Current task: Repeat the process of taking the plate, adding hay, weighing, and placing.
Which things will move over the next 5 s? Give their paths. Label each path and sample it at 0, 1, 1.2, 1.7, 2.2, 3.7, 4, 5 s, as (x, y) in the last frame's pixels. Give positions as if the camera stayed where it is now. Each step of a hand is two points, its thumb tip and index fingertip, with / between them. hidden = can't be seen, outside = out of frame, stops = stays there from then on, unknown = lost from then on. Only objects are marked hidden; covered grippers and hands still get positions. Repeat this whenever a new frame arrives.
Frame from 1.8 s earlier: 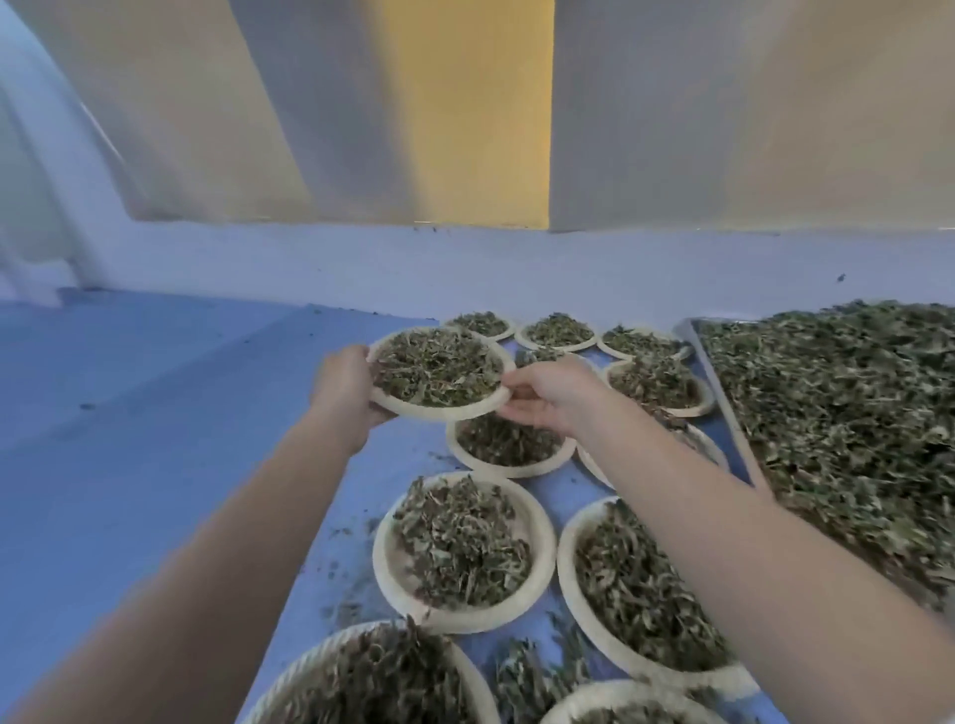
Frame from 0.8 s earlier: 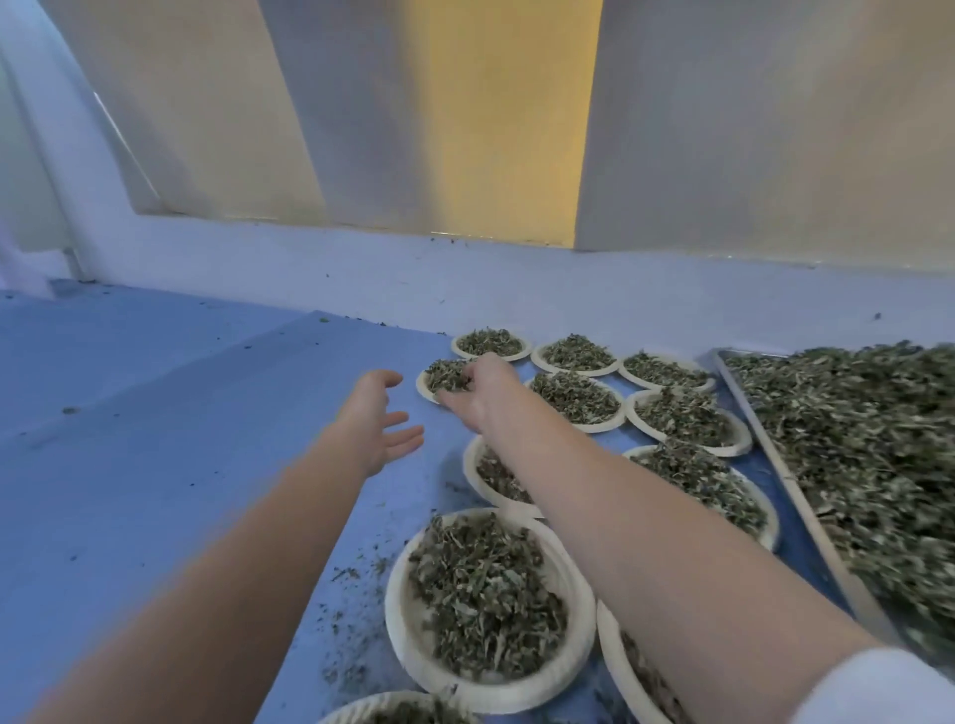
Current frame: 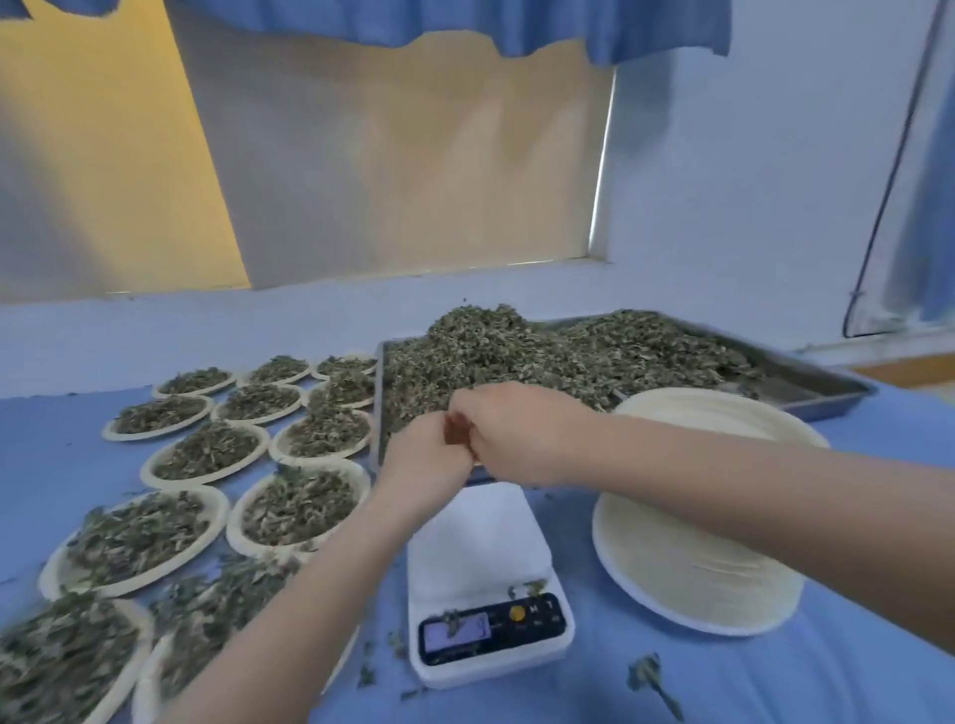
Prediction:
beige paper plate: (716, 421) (716, 417) (665, 367) (459, 444) (469, 520) stops
left hand: (456, 457)/(464, 464) (612, 373)/(625, 370) (584, 358)/(586, 351) (396, 440)/(386, 422) (424, 516)/(397, 496) (415, 495)/(355, 488) (424, 481)/(387, 460) (434, 422)/(434, 406)
right hand: (462, 440)/(459, 425) (693, 369)/(689, 366) (683, 337)/(683, 337) (532, 427)/(531, 453) (533, 482)/(527, 500) (554, 466)/(569, 450) (532, 441)/(549, 420) (460, 414)/(475, 426)

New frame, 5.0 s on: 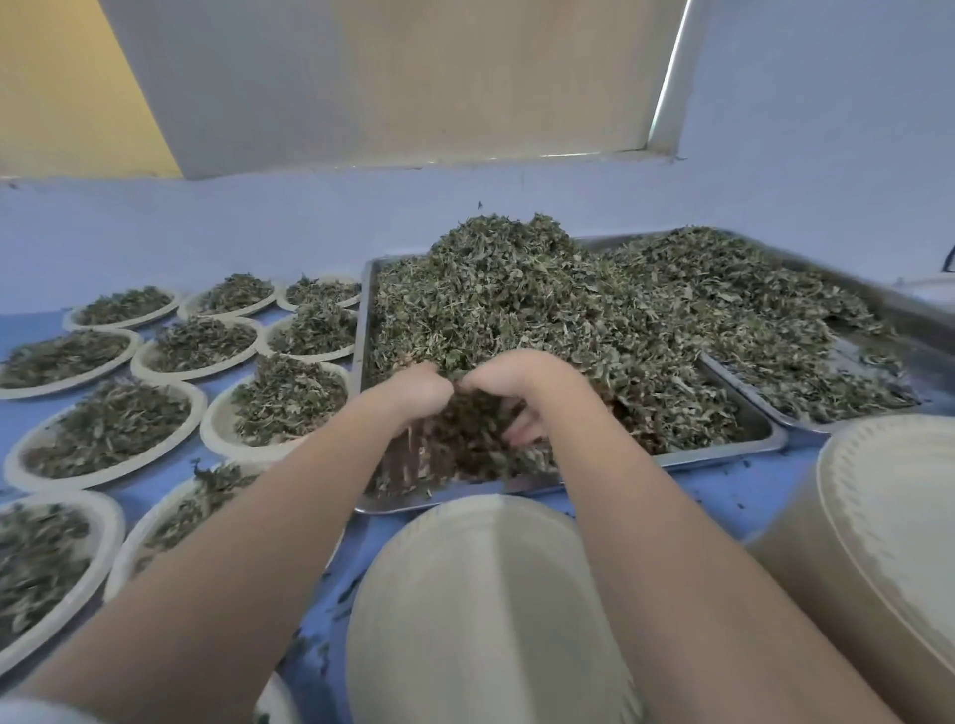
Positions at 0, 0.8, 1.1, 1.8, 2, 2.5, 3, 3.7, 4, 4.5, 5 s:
handful of dried hay: (475, 430) (447, 439) (448, 390) (498, 637) stops
pinch of dried hay: hidden hidden hidden hidden hidden hidden hidden (420, 455) (452, 414) hidden hidden
left hand: (434, 395)/(434, 365) (443, 410)/(443, 422) (431, 367)/(445, 370) (431, 562)/(416, 504) (403, 541)/(407, 481) (407, 530)/(414, 453) (376, 536)/(369, 476) (364, 520)/(354, 466) (356, 531)/(347, 482) (363, 558)/(349, 500) (373, 562)/(359, 500)
right hand: (472, 386)/(492, 399) (434, 380)/(433, 420) (429, 354)/(431, 375) (457, 501)/(507, 513) (494, 453)/(512, 455) (565, 445)/(523, 445) (527, 410)/(514, 414) (401, 466)/(394, 464) (433, 408)/(421, 395) (469, 507)/(481, 404) (522, 445)/(514, 415)

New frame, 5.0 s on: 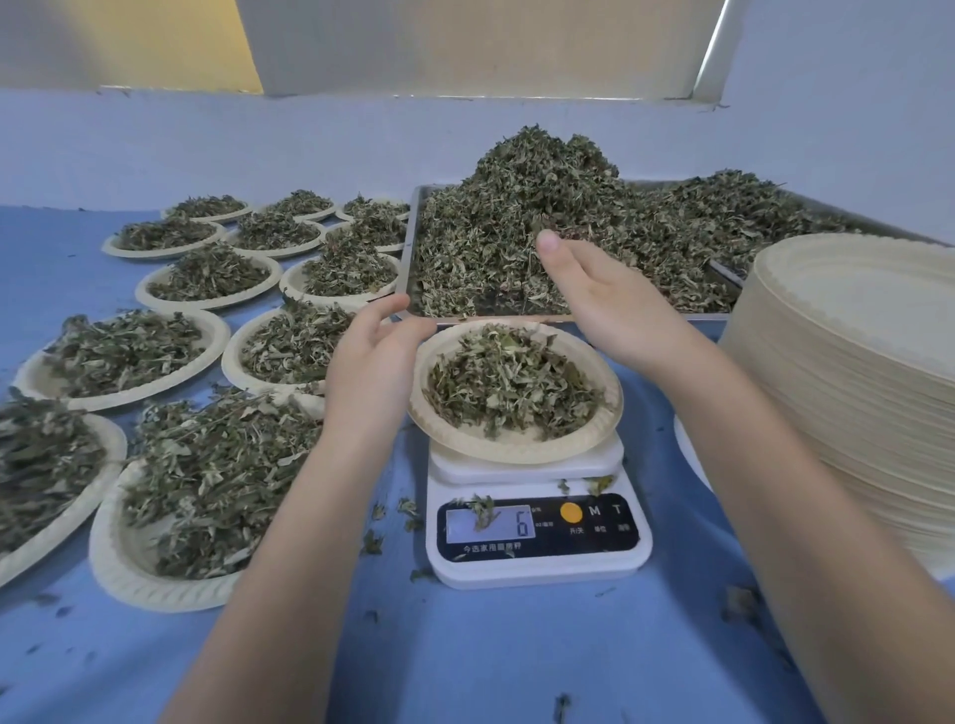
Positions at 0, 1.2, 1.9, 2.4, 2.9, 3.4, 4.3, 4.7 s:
beige paper plate: (513, 391) (513, 391) (517, 390) (483, 353) (109, 251) (46, 286) (75, 281) (75, 281)
handful of dried hay: (510, 384) (510, 384) (512, 382) (479, 344) (99, 242) (49, 279) (79, 275) (79, 275)
left hand: (427, 314)/(417, 285) (426, 318)/(409, 298) (446, 321)/(418, 308) (377, 311)/(354, 290) outside outside (119, 182)/(130, 190) (499, 129)/(508, 156)
right hand: (543, 231)/(538, 246) (436, 319)/(436, 277) (532, 227)/(541, 254) (564, 238)/(551, 271) (195, 143)/(217, 189) (199, 192)/(220, 215) (172, 138)/(182, 169) (516, 69)/(511, 102)

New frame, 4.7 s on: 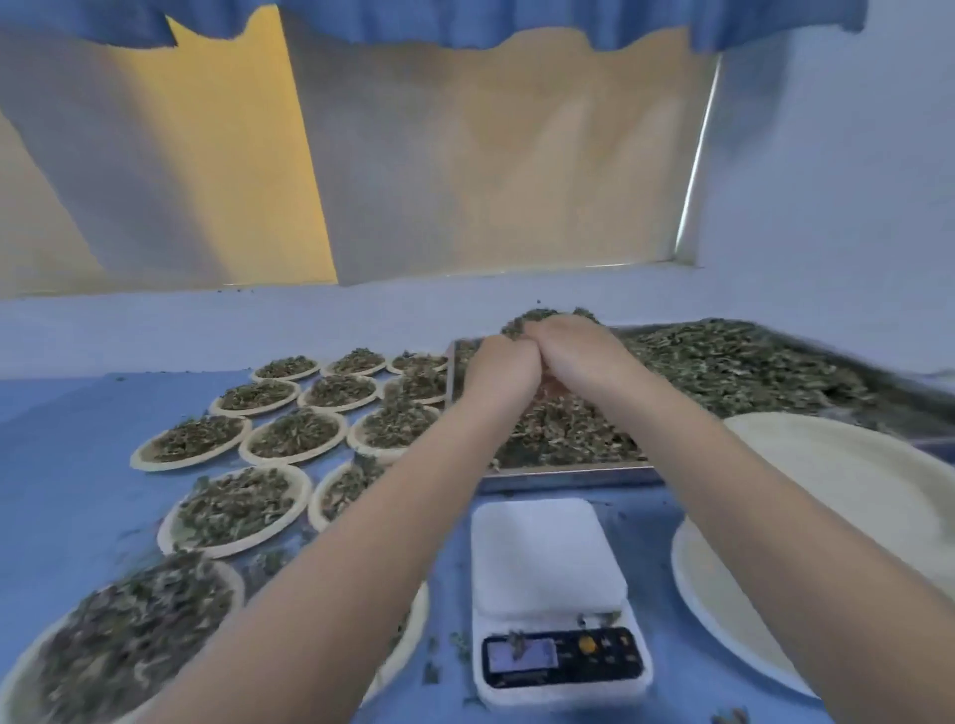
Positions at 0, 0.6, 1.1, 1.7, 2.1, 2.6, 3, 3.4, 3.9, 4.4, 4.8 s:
beige paper plate: (851, 490) (818, 486) (825, 479) (678, 382) (511, 462) (546, 533) stops
left hand: (520, 356)/(528, 366) (724, 435)/(739, 435) (738, 410)/(747, 408) (594, 349)/(598, 347) (423, 432)/(434, 429) (461, 512)/(464, 498) (457, 501)/(465, 498) (474, 492)/(456, 461) (483, 496)/(469, 458) (483, 498)/(468, 458) (499, 440)/(497, 407)
right hand: (529, 331)/(527, 355) (795, 428)/(799, 434) (804, 417)/(801, 402) (720, 366)/(746, 377) (568, 435)/(579, 449) (615, 484)/(603, 516) (624, 472)/(598, 481) (627, 472)/(605, 468) (622, 469)/(614, 458) (618, 470)/(609, 464) (555, 434)/(573, 422)

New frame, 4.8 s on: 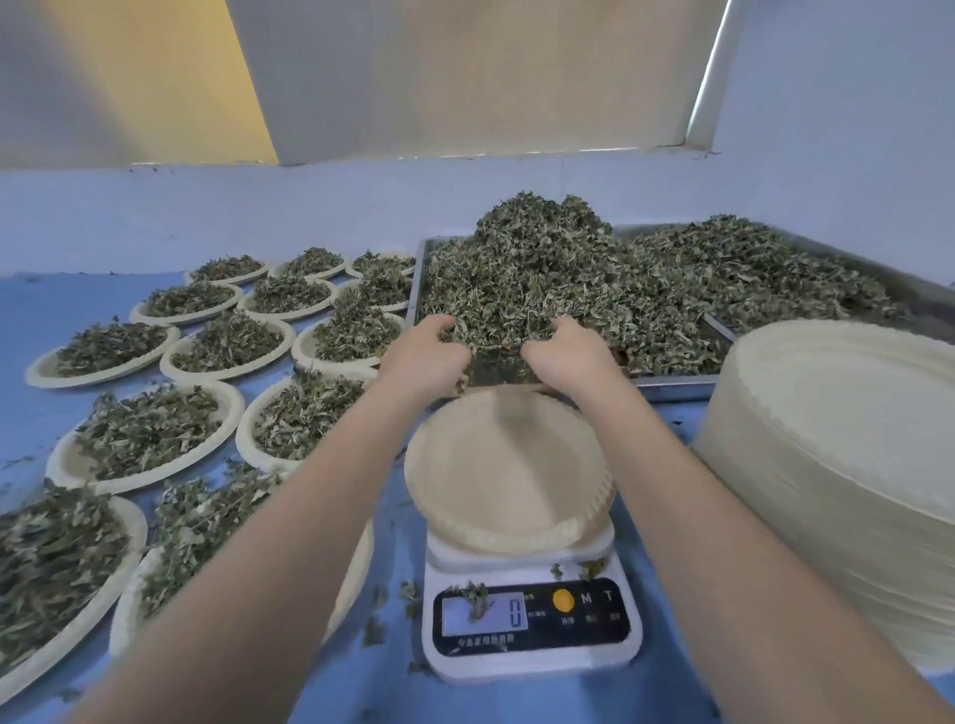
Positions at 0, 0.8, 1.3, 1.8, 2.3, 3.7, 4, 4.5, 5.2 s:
handful of dried hay: hidden (494, 371) (495, 361) (499, 320) (506, 459) (506, 459) (502, 448) (500, 460) (498, 456)
left hand: (460, 352)/(459, 312) (466, 341)/(469, 352) (489, 339)/(495, 358) (482, 292)/(490, 299) (453, 387)/(469, 344) (432, 390)/(429, 370) (427, 393)/(431, 396) (432, 392)/(426, 391) (402, 380)/(403, 389)
right hand: (529, 344)/(552, 331) (494, 330)/(512, 343) (483, 322)/(492, 353) (482, 278)/(492, 298) (508, 343)/(544, 371) (531, 340)/(546, 340) (578, 365)/(563, 384) (599, 370)/(591, 370) (607, 366)/(599, 360)

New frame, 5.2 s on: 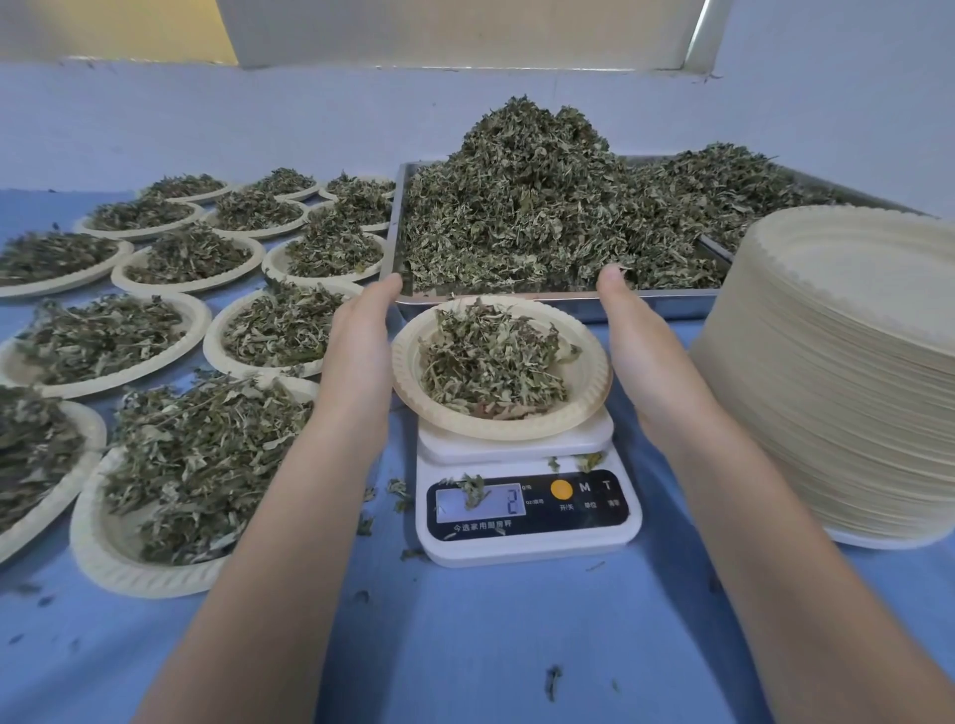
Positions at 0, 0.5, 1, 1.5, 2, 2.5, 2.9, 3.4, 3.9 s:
pinch of dried hay: hidden hidden hidden hidden (456, 292) (450, 267) (489, 280) hidden hidden
left hand: (389, 275)/(389, 287) (391, 277)/(397, 300) (445, 283)/(427, 294) (440, 283)/(438, 301) (415, 287)/(415, 298) (392, 293)/(388, 307) (391, 293)/(388, 306) (392, 293)/(389, 306) (412, 301)/(416, 312)
right hand: (612, 260)/(600, 263) (611, 262)/(598, 269) (601, 265)/(590, 278) (492, 255)/(509, 252) (424, 301)/(437, 287) (437, 272)/(439, 268) (496, 296)/(483, 279) (514, 184)/(532, 255) (512, 231)/(547, 246)

